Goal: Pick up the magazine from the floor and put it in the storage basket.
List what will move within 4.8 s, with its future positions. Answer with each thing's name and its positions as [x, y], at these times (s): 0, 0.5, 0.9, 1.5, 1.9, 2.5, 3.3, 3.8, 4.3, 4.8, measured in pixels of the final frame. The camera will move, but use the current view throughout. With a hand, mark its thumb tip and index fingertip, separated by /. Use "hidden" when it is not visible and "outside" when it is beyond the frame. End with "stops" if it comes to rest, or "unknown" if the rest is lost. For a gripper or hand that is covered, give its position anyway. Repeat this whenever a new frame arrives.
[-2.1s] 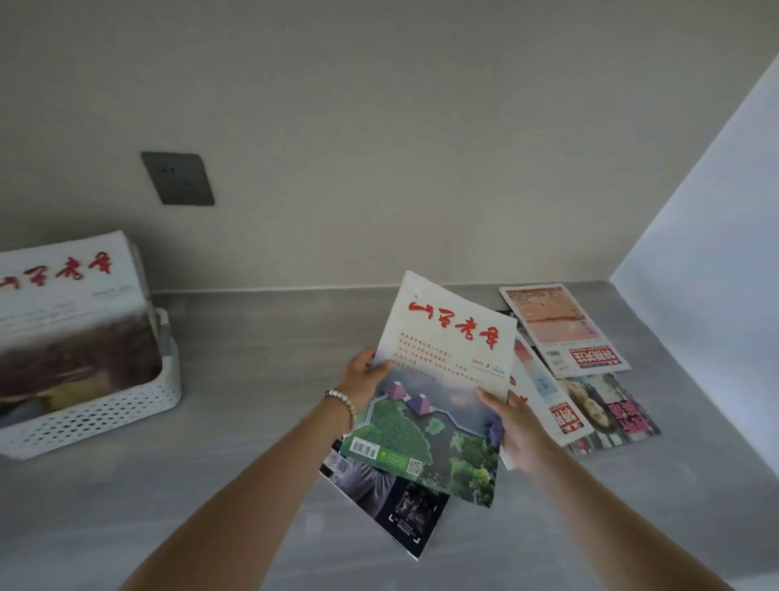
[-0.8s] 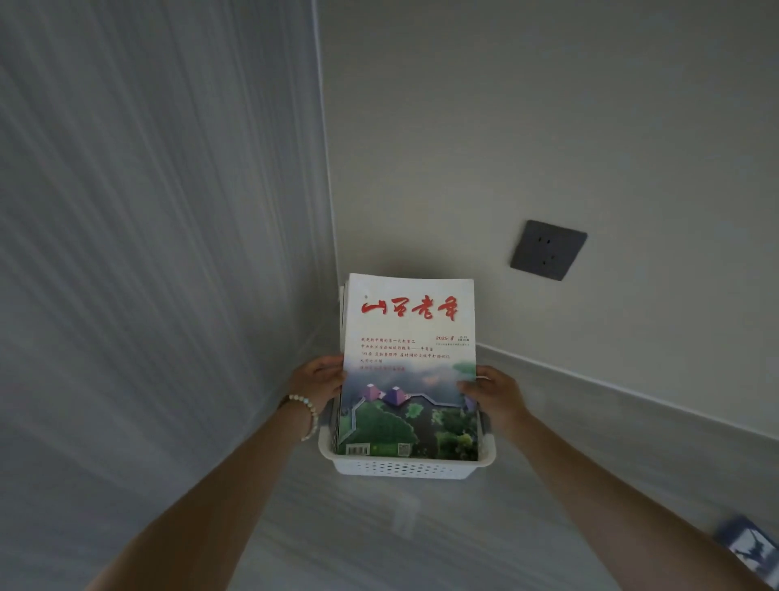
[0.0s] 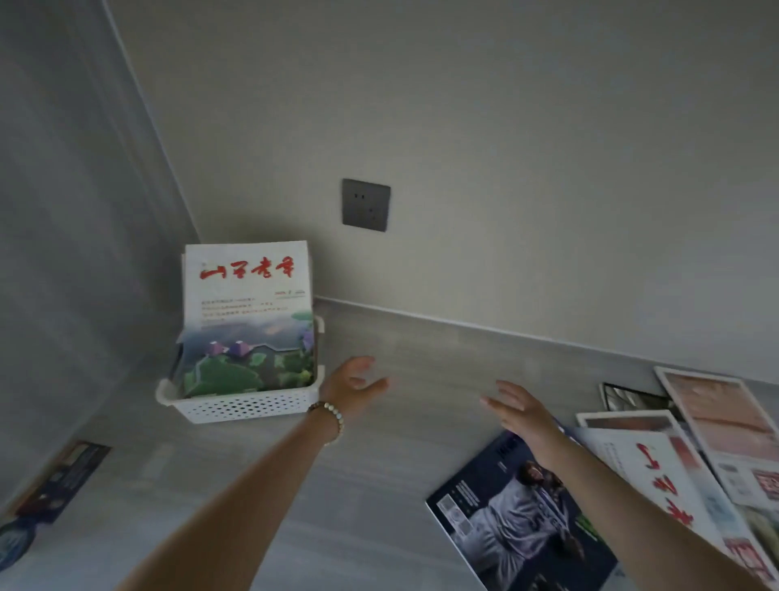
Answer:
dark blue NBA magazine: [526, 514] [544, 529] [547, 540] [415, 385] [267, 316] [260, 319] [254, 314] stops
white and green magazine with red calligraphy: [639, 481] [639, 481] [639, 481] [639, 481] [639, 481] [639, 481] [639, 481] [639, 481] [554, 501] [573, 473]
left hand: [388, 382]/[375, 364] [515, 482]/[489, 473] [513, 488]/[514, 479] [370, 367]/[372, 352] [210, 313]/[217, 303] [198, 326]/[202, 315] [286, 325]/[282, 313] [541, 416]/[516, 401] [592, 470]/[564, 417] [605, 425]/[602, 416]
right hand: [480, 398]/[491, 382] [598, 509]/[612, 485] [580, 520]/[594, 484] [448, 408]/[448, 396] [302, 318]/[313, 298] [287, 324]/[304, 307] [390, 332]/[399, 322] [661, 444]/[660, 438] [699, 503]/[690, 488] [678, 464]/[700, 456]

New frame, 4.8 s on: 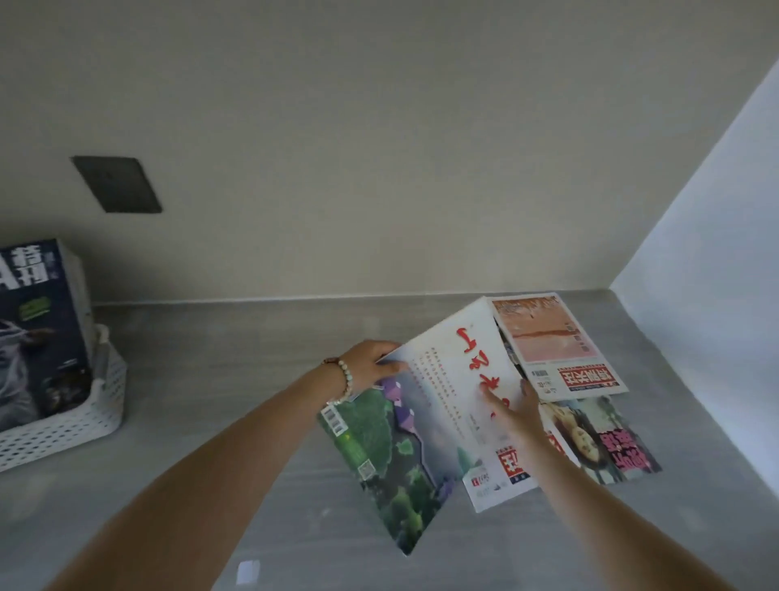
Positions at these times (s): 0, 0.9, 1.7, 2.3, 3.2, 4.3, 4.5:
white and green magazine with red calligraphy: [420, 417] outside outside outside stops
magazine with red and blue cover: [502, 469] [502, 469] [502, 469] [502, 469] [493, 416] [318, 293] [201, 263]
left hand: [401, 365]/[406, 357] outside outside [117, 331]/[118, 315] [492, 431]/[474, 370] [303, 258]/[300, 268] [142, 226]/[149, 234]
right hand: [471, 384]/[503, 370] [17, 317]/[30, 296] [71, 346]/[93, 334] [224, 319]/[260, 300] [545, 407]/[548, 416] [404, 285]/[421, 285] [256, 272]/[251, 278]

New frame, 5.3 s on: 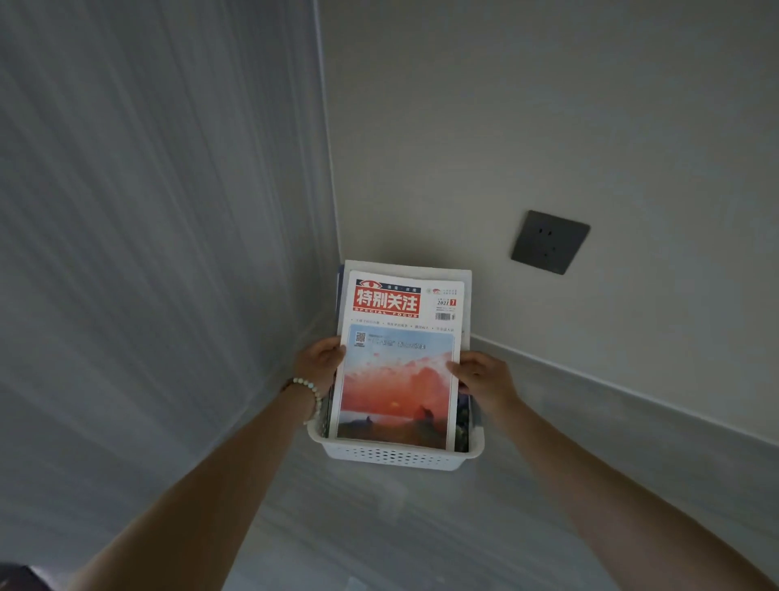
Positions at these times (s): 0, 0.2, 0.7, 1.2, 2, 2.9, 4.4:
magazine with peach-orange cover: outside outside outside outside outside outside [406, 362]
left hand: [345, 348]/[349, 348] [351, 354]/[347, 348] [478, 369]/[456, 347] outside/[774, 469] outside outside [355, 346]/[355, 338]
right hand: [447, 367]/[449, 364] [451, 362]/[452, 357] [563, 386]/[565, 369] outside outside outside [450, 372]/[449, 365]

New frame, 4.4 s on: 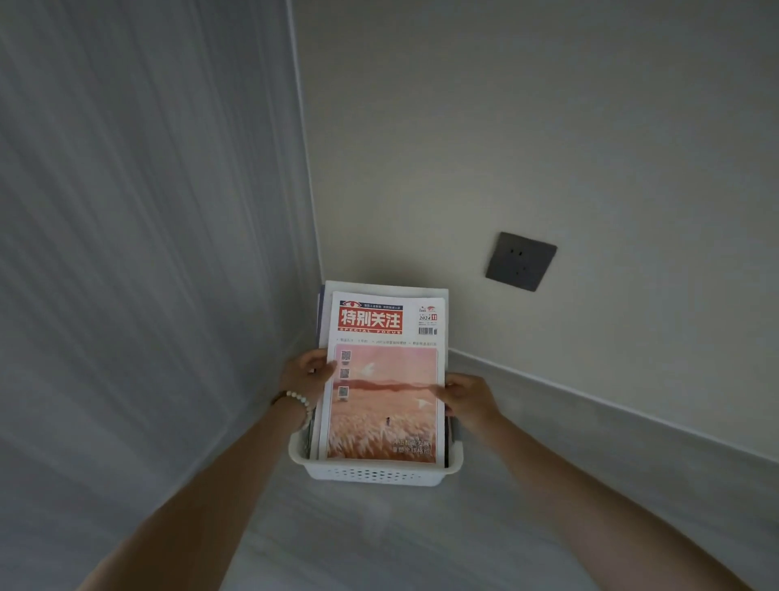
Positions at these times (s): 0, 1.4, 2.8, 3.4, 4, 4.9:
magazine with woman and pink title: hidden outside outside [486, 377] [385, 375] [347, 353]
left hand: [336, 366]/[335, 358] outside outside [493, 350]/[494, 364] [326, 368]/[329, 364] [574, 444]/[549, 426]
right hand: [429, 388]/[428, 382] outside outside [585, 415]/[573, 406] [425, 375]/[426, 366] [694, 465]/[690, 440]

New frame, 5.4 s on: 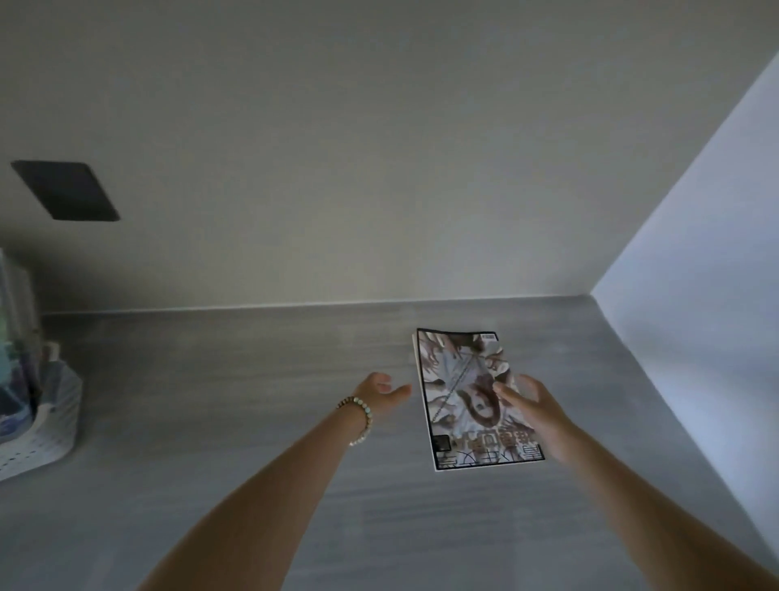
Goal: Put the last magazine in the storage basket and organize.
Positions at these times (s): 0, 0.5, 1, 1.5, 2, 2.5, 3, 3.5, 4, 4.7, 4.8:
black-bordered magazine with girl and reaching hands: [475, 397] [477, 398] [395, 375] [110, 337] outside outside outside outside outside outside outside
left hand: [412, 386]/[390, 381] [451, 406]/[436, 394] [396, 354]/[390, 303] [54, 306]/[27, 326] outside outside outside outside outside outside outside
right hand: [488, 382]/[506, 376] [502, 417]/[503, 405] [432, 360]/[422, 336] [180, 278]/[191, 281] outside outside outside outside outside outside outside

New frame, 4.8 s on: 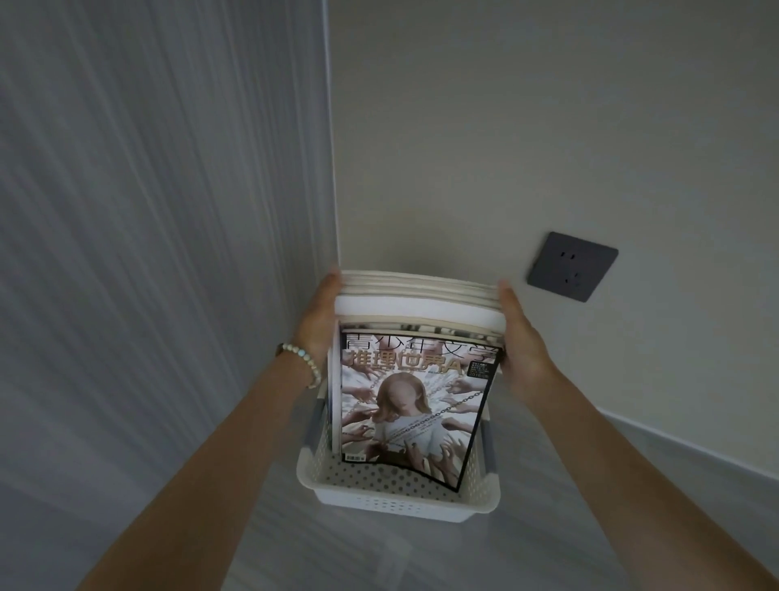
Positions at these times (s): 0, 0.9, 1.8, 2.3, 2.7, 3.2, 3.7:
black-bordered magazine with girl and reaching hands: [409, 405] [383, 414] [190, 508] [157, 518] [143, 516] stops
white perforated storage basket: [397, 491] [384, 512] outside outside outside stops
left hand: [345, 272]/[357, 270] [337, 442]/[303, 402] outside outside outside outside outside
right hand: [495, 285]/[473, 290] [420, 440]/[427, 402] [266, 475]/[273, 427] [226, 500]/[226, 451] [205, 503]/[209, 455] [219, 471]/[227, 436] [220, 494]/[245, 443]

